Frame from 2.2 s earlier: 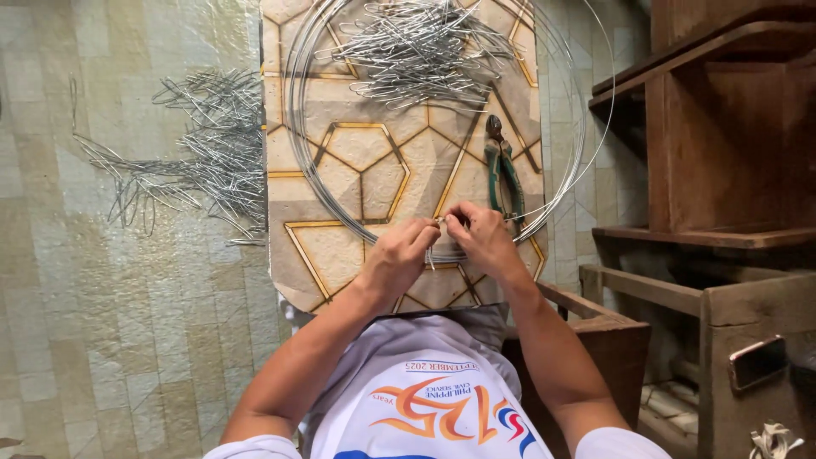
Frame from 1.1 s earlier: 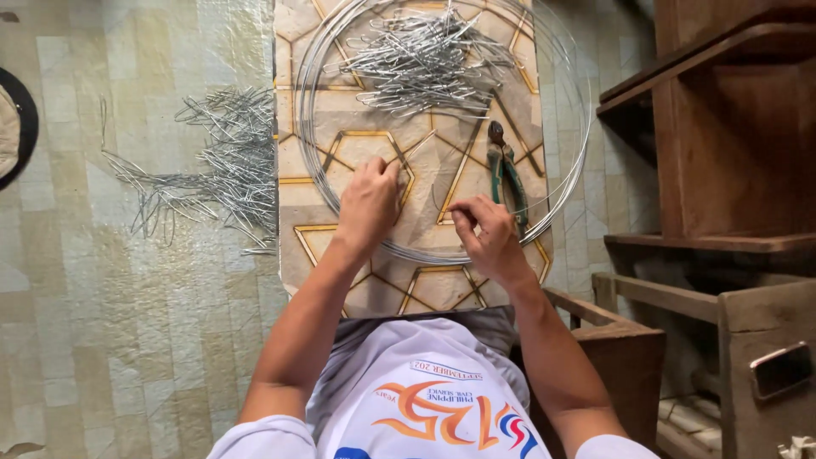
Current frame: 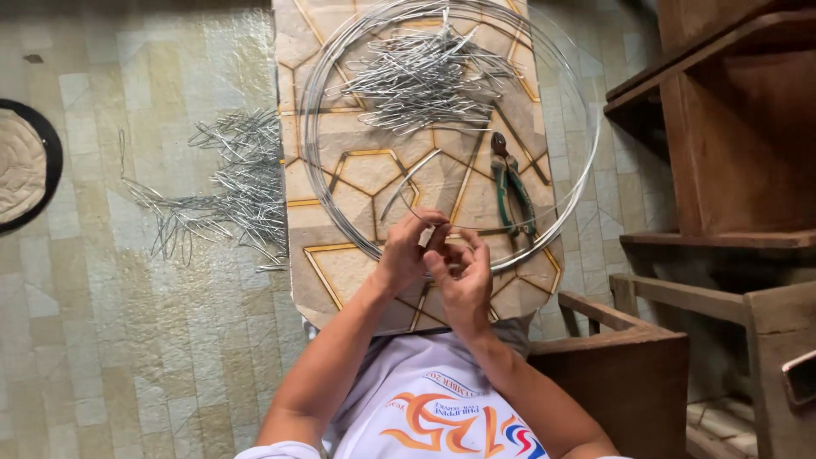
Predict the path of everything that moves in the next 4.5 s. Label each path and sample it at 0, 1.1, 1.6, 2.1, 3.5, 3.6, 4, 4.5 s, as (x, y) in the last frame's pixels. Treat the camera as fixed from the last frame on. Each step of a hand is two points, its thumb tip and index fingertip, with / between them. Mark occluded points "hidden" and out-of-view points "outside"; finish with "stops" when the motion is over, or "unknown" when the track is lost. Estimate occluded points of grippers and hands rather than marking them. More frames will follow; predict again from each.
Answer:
large coil of silver wire: (449, 135) (443, 152) (442, 153) (445, 150) (452, 140) (451, 140) stops
left hand: (449, 224)/(449, 222) (444, 226)/(434, 233) (445, 226)/(436, 233) (447, 224)/(446, 229) (447, 227)/(452, 225) stops
right hand: (429, 253)/(460, 235) (446, 231)/(423, 211) (452, 234)/(433, 219) (455, 229)/(453, 218) (458, 229)/(456, 217) (459, 228)/(456, 217) (458, 228)/(457, 217) (458, 234)/(451, 213)

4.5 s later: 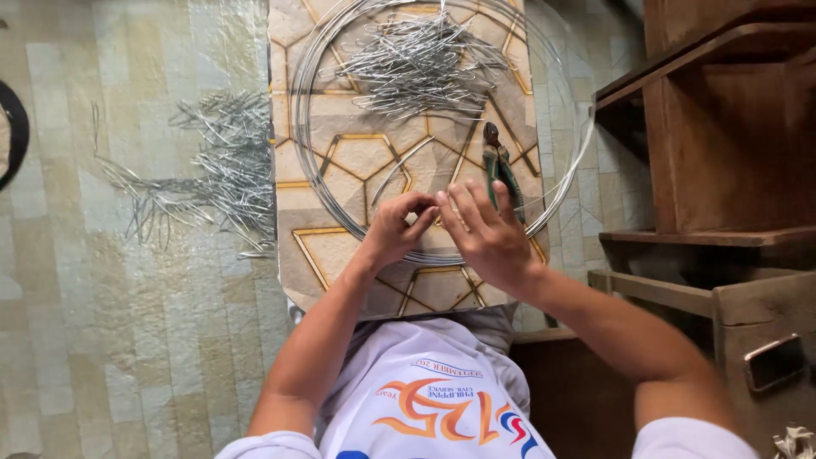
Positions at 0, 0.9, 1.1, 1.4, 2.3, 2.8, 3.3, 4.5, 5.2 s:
left hand: (437, 207)/(440, 207) (434, 210)/(437, 208) (433, 210)/(437, 208) (433, 208)/(436, 206) (432, 212)/(436, 211) (412, 192)/(416, 191) stops
right hand: (448, 217)/(441, 196) (440, 212)/(442, 227) (438, 214)/(440, 231) (439, 210)/(441, 226) (440, 218)/(442, 231) (484, 193)/(477, 180) (476, 206)/(484, 200) (496, 213)/(462, 207) (472, 210)/(464, 203)

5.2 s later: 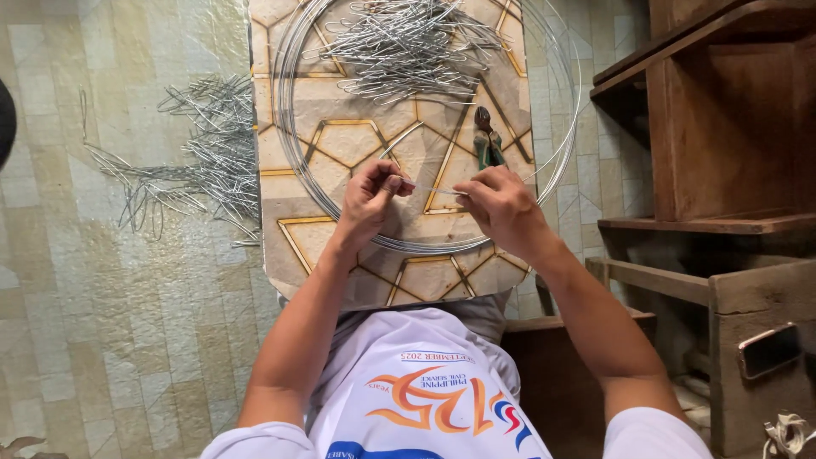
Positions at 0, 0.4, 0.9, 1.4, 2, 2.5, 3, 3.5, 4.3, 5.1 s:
left hand: (398, 176)/(400, 177) (399, 176)/(401, 176) (399, 177)/(403, 174) (412, 199)/(409, 203) (405, 214)/(408, 214) (396, 217)/(399, 218) (413, 222)/(413, 222) (415, 228)/(419, 226) (414, 235)/(416, 231) (408, 230)/(415, 229)
right hand: (461, 197)/(453, 191) (446, 196)/(446, 190) (434, 195)/(432, 190) (432, 200)/(434, 202) (437, 209)/(430, 210) (437, 210)/(441, 211) (444, 210)/(440, 212) (450, 210)/(443, 215) (446, 214)/(445, 219) (455, 212)/(447, 219)

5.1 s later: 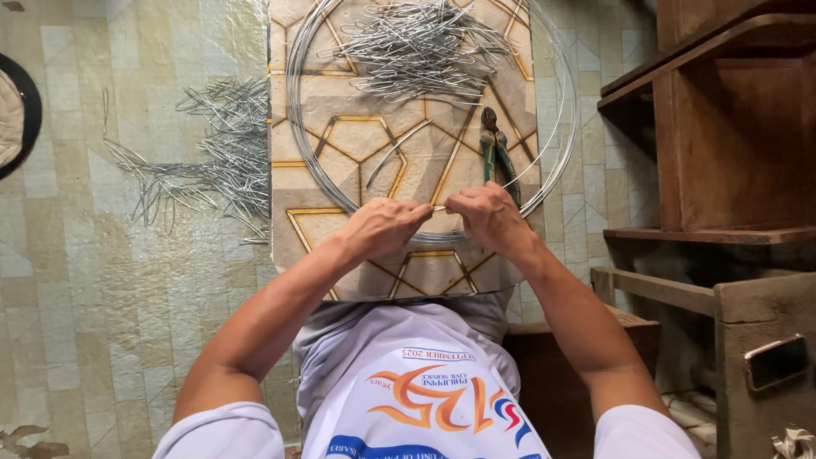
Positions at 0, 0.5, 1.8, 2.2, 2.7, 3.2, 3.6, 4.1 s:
left hand: (413, 221)/(420, 220) (414, 211)/(416, 212) (404, 197)/(403, 197) (409, 202)/(405, 202) (423, 207)/(421, 211) (412, 221)/(418, 218) (411, 212)/(415, 211) (436, 188)/(437, 190)
right hand: (460, 205)/(452, 212) (463, 198)/(444, 196) (452, 204)/(450, 191) (447, 203)/(447, 199) (441, 209)/(444, 200) (449, 214)/(446, 218) (449, 212)/(450, 217) (447, 191)/(450, 180)

